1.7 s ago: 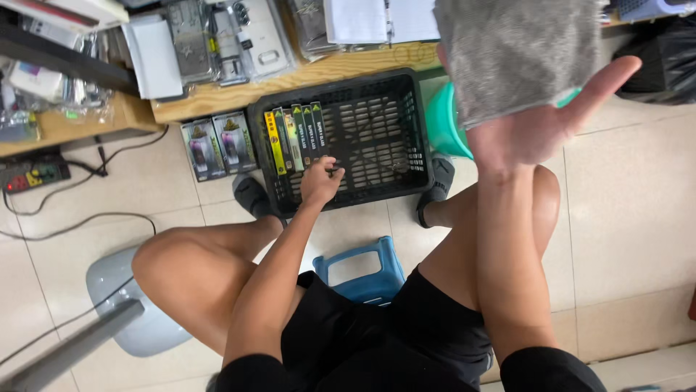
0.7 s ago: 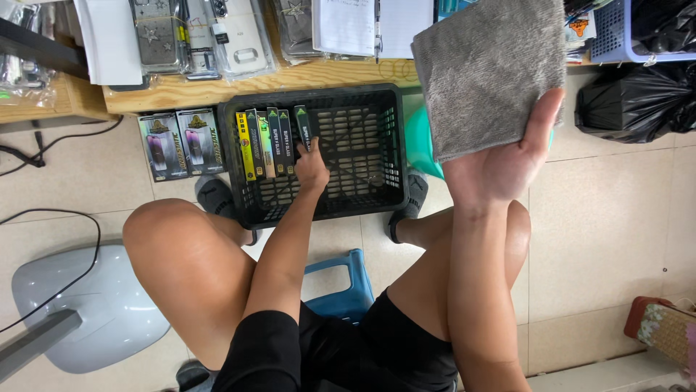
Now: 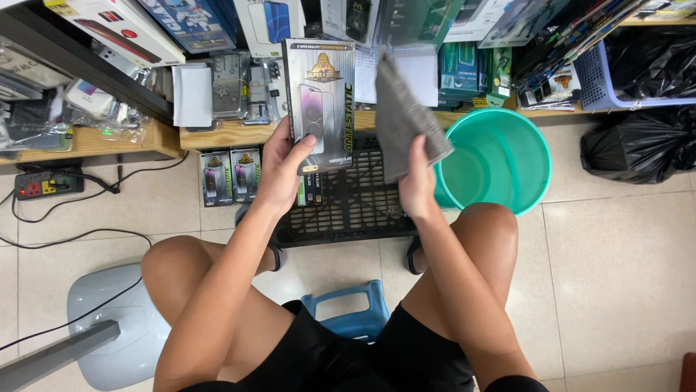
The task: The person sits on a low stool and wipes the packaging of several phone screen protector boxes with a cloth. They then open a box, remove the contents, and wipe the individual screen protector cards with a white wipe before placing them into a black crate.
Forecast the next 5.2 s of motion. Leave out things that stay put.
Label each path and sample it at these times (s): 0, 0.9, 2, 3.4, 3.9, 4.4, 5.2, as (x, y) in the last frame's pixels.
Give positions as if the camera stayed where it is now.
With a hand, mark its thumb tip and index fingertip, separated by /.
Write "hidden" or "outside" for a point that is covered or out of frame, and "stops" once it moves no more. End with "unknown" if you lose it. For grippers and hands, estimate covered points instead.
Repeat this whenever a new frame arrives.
gray cleaning cloth: (405, 118) (425, 88) (448, 89) (370, 123) (377, 167) (370, 154) (348, 149)
silver and black screen protector box: (321, 106) (381, 169) (392, 161) (351, 187) (310, 135) (334, 151) (343, 175)
left hand: (314, 140)/(308, 111) (376, 178)/(389, 148) (383, 173)/(370, 130) (358, 146)/(367, 124) (272, 104)/(279, 76) (345, 125)/(322, 105) (361, 150)/(353, 144)
right hand: (419, 136)/(407, 128) (438, 111)/(452, 65) (459, 96)/(447, 95) (372, 140)/(375, 99) (389, 139)/(356, 126) (342, 153)/(359, 126) (346, 185)/(334, 141)

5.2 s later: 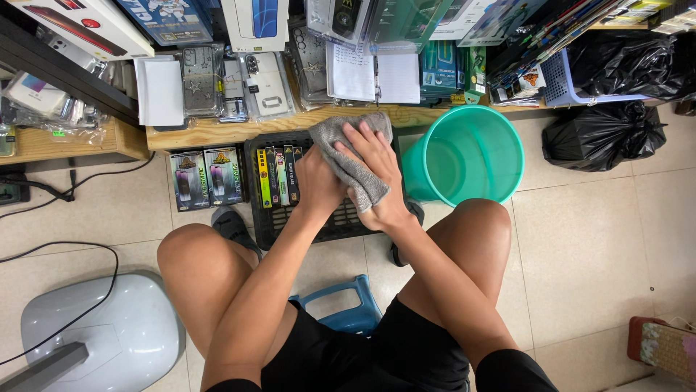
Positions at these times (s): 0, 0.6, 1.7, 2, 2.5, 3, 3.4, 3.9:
gray cleaning cloth: (350, 155) (393, 131) (342, 192) (370, 171) (395, 139) (372, 170) (386, 126) (383, 165)
silver and black screen protector box: (339, 180) (332, 140) (295, 140) (338, 162) (343, 185) (312, 168) (347, 188) (333, 142)
left hand: (354, 153)/(345, 147) (349, 135)/(311, 112) (276, 108)/(294, 112) (319, 128)/(326, 121) (337, 144)/(328, 130) (308, 128)/(281, 119) (352, 149)/(334, 137) (337, 116)/(298, 116)
right hand: (351, 191)/(334, 146) (411, 121)/(408, 112) (348, 166)/(322, 175) (368, 152)/(334, 170) (418, 134)/(380, 139) (349, 182)/(347, 139) (375, 144)/(368, 147) (354, 168)/(359, 129)

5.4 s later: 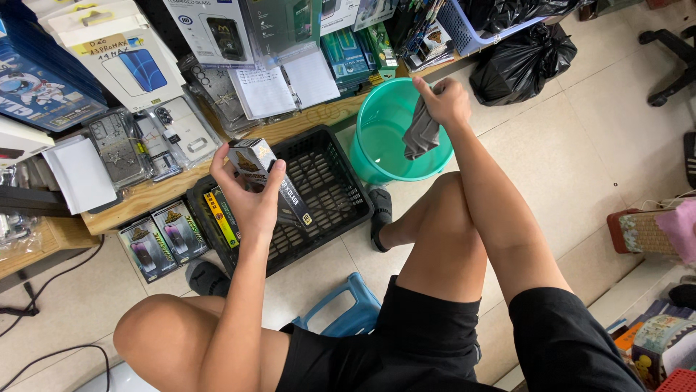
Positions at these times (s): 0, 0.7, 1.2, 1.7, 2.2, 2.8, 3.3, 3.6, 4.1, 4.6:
gray cleaning cloth: (422, 128) (409, 129) (390, 145) stops
silver and black screen protector box: (266, 180) (270, 179) (273, 179) (283, 173) (285, 175) (278, 182) (297, 181) (287, 171) (282, 169) (265, 166)
left hand: (284, 162)/(231, 146) (289, 161)/(235, 146) (296, 163)/(239, 144) (304, 184)/(270, 147) (309, 191)/(280, 155) (295, 199)/(272, 169) (306, 206)/(299, 168) (301, 193)/(284, 156) (298, 189)/(284, 161) (294, 183)/(235, 132)
right hand: (413, 77)/(435, 95) (410, 101)/(415, 110) (414, 99)/(412, 101) (295, 156)/(289, 154) (293, 160)/(285, 147) (287, 178)/(274, 149) (314, 171)/(305, 157) (294, 155)/(291, 142) (295, 161)/(285, 143) (296, 193)/(283, 153)

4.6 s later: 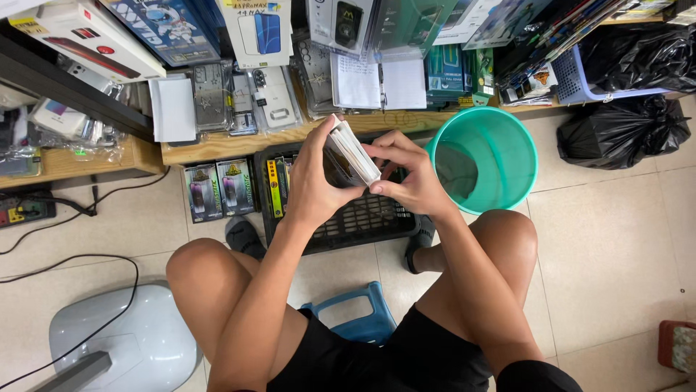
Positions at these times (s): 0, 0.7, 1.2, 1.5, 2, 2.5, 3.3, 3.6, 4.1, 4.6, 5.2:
silver and black screen protector box: (348, 158) (349, 158) (365, 139) (361, 120) (280, 103) (311, 130) (312, 226) (338, 225) stops
stack of white sleeves: (357, 150) (357, 150) (366, 145) (370, 142) (377, 138) (437, 105) (401, 114) (405, 130) (357, 136) (342, 132) (351, 120)
left hand: (366, 182)/(333, 118) (358, 184)/(338, 122) (378, 174)/(335, 112) (384, 175)/(340, 123) (300, 152)/(266, 124) (282, 126)/(296, 133) (314, 225)/(282, 234) (384, 195)/(357, 161) (360, 161)/(354, 126) (340, 149)/(352, 144) (326, 140)/(338, 134)
right hand: (368, 193)/(367, 150) (373, 182)/(374, 133) (392, 138)/(396, 123) (407, 134)/(391, 130) (407, 125)/(387, 134) (481, 101)/(451, 105) (458, 112)/(437, 120) (447, 109)/(434, 127) (443, 118)/(387, 123) (366, 174)/(360, 184) (376, 160)/(372, 170)

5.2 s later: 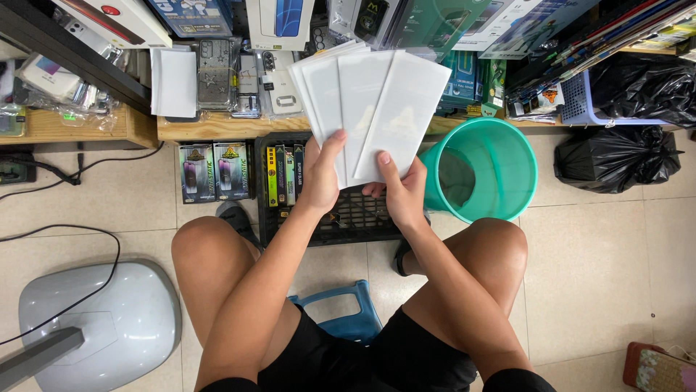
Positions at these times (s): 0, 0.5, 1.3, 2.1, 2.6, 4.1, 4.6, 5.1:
stack of white sleeves: (368, 112) (359, 109) (340, 114) (356, 111) (390, 122) (248, 132) (244, 133) (256, 159)
left hand: (341, 130)/(353, 125) (333, 121)/(336, 123) (322, 118)/(340, 120) (320, 113)/(336, 117) (374, 148)/(365, 141) (343, 167)/(266, 117) (338, 165)/(253, 117) (399, 233)/(389, 192)
right hand: (387, 156)/(381, 165) (390, 139)/(388, 149) (388, 145)/(386, 149) (408, 138)/(403, 140) (360, 159)/(364, 159) (327, 184)/(333, 135) (321, 165)/(334, 169) (281, 183)/(292, 180)

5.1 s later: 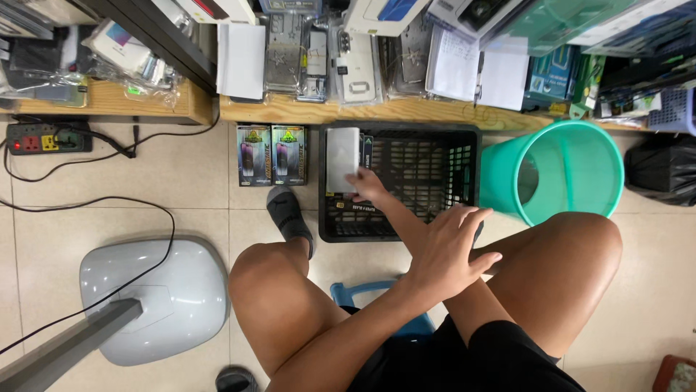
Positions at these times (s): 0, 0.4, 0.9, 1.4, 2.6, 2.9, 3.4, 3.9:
stack of white sleeves: (343, 159) (354, 152) (375, 165) stops
single white sleeve: hidden hidden hidden (424, 150) (485, 184) (503, 225) (538, 257) (462, 154)
black screen protector with gold print: hidden hidden hidden hidden (507, 122) (535, 173) (570, 169) (537, 164)
left hand: (498, 254)/(492, 210) (512, 256)/(508, 209) (515, 227)/(497, 173) (445, 150)/(388, 115) (504, 167)/(495, 177) (534, 205)/(518, 224) (577, 247)/(558, 262) (473, 137)/(475, 122)
right hand: (345, 175)/(352, 171) (345, 175)/(358, 172) (360, 169)/(360, 170) (447, 162)/(444, 159) (574, 150)/(544, 147) (552, 156)/(546, 157) (603, 196)/(563, 150) (576, 161)/(519, 156)

